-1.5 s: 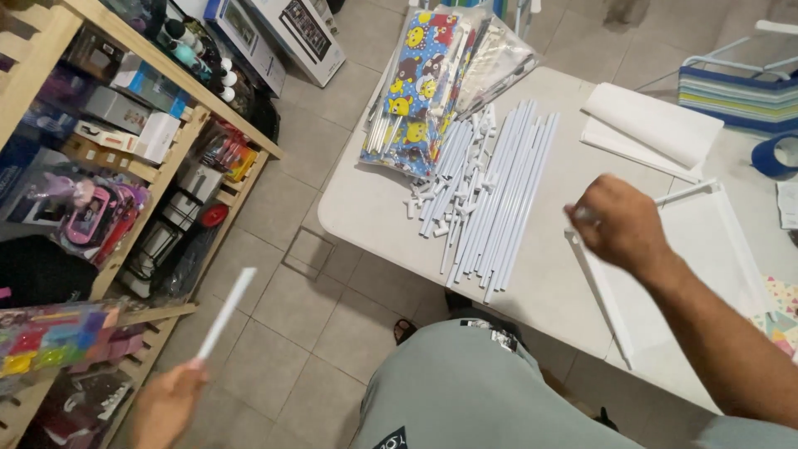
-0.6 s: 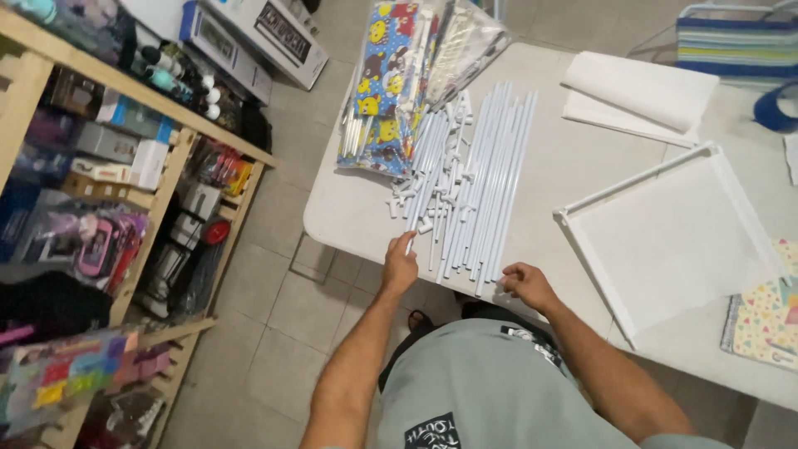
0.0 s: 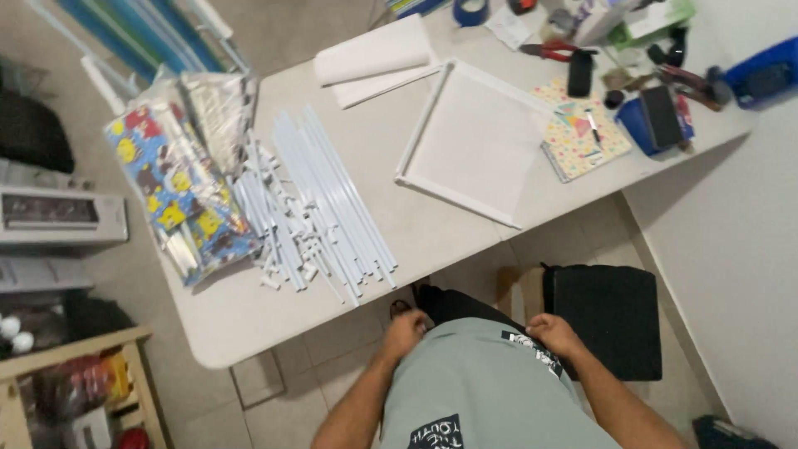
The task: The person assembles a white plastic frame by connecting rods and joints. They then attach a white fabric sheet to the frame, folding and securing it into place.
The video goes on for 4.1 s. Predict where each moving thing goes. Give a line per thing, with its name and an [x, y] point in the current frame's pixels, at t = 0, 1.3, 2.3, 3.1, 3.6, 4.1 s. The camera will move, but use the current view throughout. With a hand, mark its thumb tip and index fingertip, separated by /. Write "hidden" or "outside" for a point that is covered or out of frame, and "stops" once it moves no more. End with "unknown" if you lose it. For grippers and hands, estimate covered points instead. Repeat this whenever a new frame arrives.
white fabric sheet: [480, 143] [505, 115] [752, 113] [568, 239] [565, 274] [590, 355]
long white rod: [459, 205] [471, 209] [478, 231] stops
long white rod: [505, 90] [506, 78] [441, 104] stops
white rod: [424, 122] [461, 71] [418, 167] [488, 177] stops
white plastic corner connector: [449, 64] [445, 57] [380, 125] stops
left hand: [419, 320]/[422, 315] [413, 149]/[413, 161] [412, 220]/[408, 221] [452, 249]/[444, 229] [499, 291]/[502, 289] [560, 351]/[542, 354]
right hand: [528, 325]/[530, 322] [517, 172]/[519, 175] [706, 123]/[701, 120] [638, 222]/[587, 183] [620, 198]/[555, 175] [528, 248]/[503, 229]

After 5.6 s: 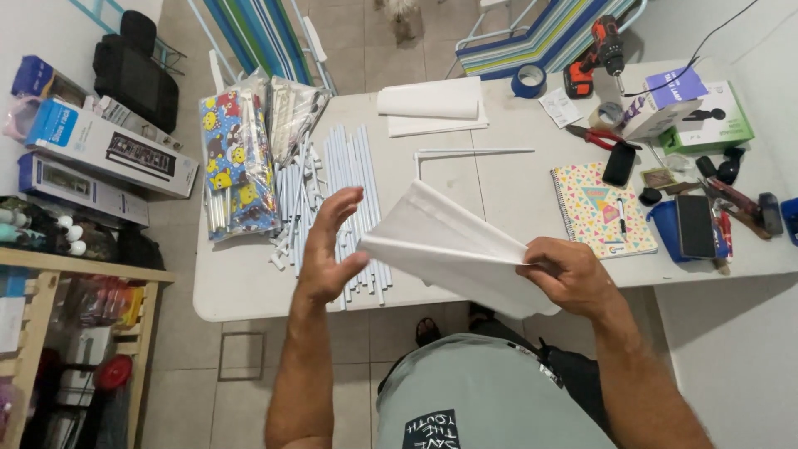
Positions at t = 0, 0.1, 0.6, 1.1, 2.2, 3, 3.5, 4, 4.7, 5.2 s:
white fabric sheet: [455, 249] [457, 244] [466, 248] [462, 269] [427, 251] [440, 235] [435, 243] [437, 208] [457, 259] [452, 287]
left hand: [365, 258]/[360, 197] [401, 254]/[380, 182] [427, 234]/[420, 205] [420, 221]/[414, 234] [346, 210]/[333, 205] [426, 216]/[427, 215] [401, 216]/[406, 215] [426, 215]/[430, 218] [455, 257]/[455, 251] [451, 281]/[454, 278]
right hand: [521, 268]/[523, 265] [524, 268]/[522, 263] [526, 270]/[527, 264] [514, 276]/[507, 254] [524, 249]/[520, 246] [484, 266]/[485, 218] [462, 261]/[455, 240] [453, 260]/[440, 237] [472, 241]/[487, 208] [485, 292]/[501, 272]

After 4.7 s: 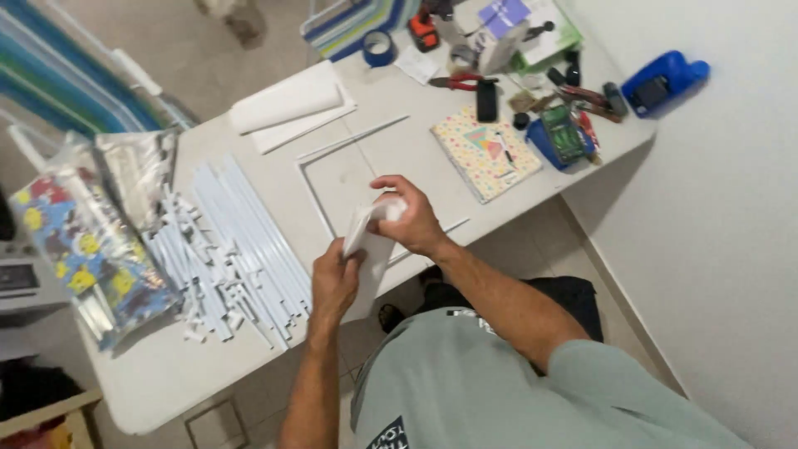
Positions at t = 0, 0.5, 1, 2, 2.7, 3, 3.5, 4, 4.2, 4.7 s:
white fabric sheet: [370, 249] [378, 278] [404, 258] [369, 126] [324, 92] stops
long white rod: [451, 227] [451, 227] [451, 227] [451, 227] [451, 227] [414, 235] [428, 197] [422, 225] [449, 246] outside
long white rod: [354, 140] [354, 140] [354, 140] [354, 140] [354, 140] [354, 140] [364, 119] [356, 181] [335, 224] hidden
white rod: [318, 206] [318, 206] [318, 206] [318, 206] [318, 206] [318, 206] [319, 198] [280, 262] [284, 326] hidden
white plastic corner connector: hidden hidden hidden [359, 252] [359, 252] [359, 252] [349, 250] [359, 330] [366, 382] outside
white plastic corner connector: [299, 163] [299, 163] [299, 163] [299, 163] [299, 163] [299, 163] [306, 144] [281, 225] [263, 297] hidden
left hand: [360, 255]/[358, 248] [369, 277]/[371, 273] [375, 249]/[368, 257] [401, 324]/[400, 329] [404, 377]/[403, 386] [367, 343]/[365, 350] [342, 294]/[325, 301] [262, 341]/[265, 331] [344, 414]/[326, 395] outside
right hand: [368, 234]/[371, 195] [401, 275]/[410, 249] [440, 231]/[447, 224] [389, 132]/[379, 134] [327, 222]/[324, 226] [426, 253]/[421, 248] [428, 228]/[439, 229] [484, 158]/[488, 171] [501, 168]/[494, 184] [443, 409]/[441, 379]

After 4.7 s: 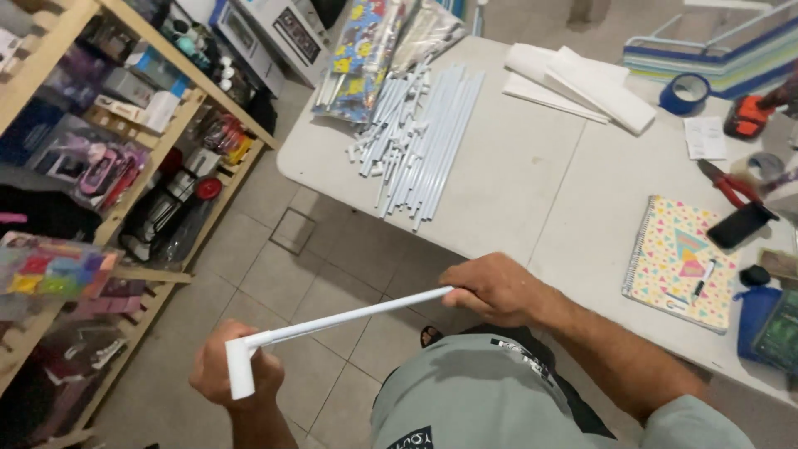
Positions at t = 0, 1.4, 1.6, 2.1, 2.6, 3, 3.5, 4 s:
long white rod: [368, 311] outside [174, 8] [347, 99] hidden hidden hidden hidden
long white rod: hidden [187, 151] [187, 134] [226, 160] [246, 180] [277, 169] [296, 174] [429, 156]
white rod: hidden hidden hidden [121, 165] [151, 144] [199, 57] [205, 80] [144, 104]
white plastic corner connector: [241, 362] [90, 92] [62, 108] [24, 125] [49, 72] outside outside [113, 13]
white plastic corner connector: hidden hidden hidden [164, 188] [201, 188] [208, 167] [228, 175] [174, 186]
left hand: [250, 345]/[247, 334] [85, 75]/[104, 88] [49, 69]/[76, 84] [32, 100]/[45, 120] [43, 55]/[73, 68] [174, 110]/[198, 121] [200, 135]/[205, 148] [158, 158]/[167, 162]
right hand: [448, 299]/[464, 294] [274, 90]/[289, 97] [278, 119]/[282, 148] [368, 142]/[383, 140] [258, 170]/[282, 176] [264, 152]/[280, 164] [290, 158]/[311, 160] [395, 154]/[395, 163]

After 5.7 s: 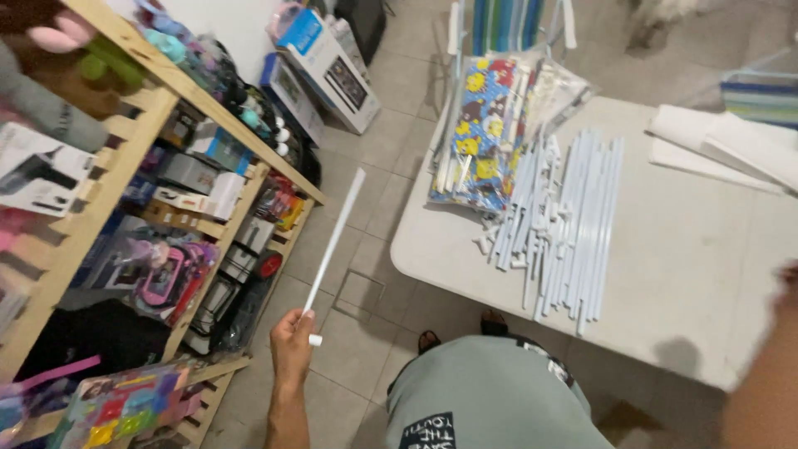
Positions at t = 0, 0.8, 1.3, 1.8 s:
white rod: [334, 241] [489, 283] [613, 315] [719, 191]
white plastic corner connector: [313, 339] [411, 347] [504, 354] [345, 342]
left hand: [313, 315]/[316, 322] [450, 320]/[446, 317] [522, 352]/[517, 360] [357, 332]/[359, 333]
right hand: [759, 243]/[770, 255] [552, 225]/[537, 234] [766, 286]/[762, 300] [777, 175]/outside

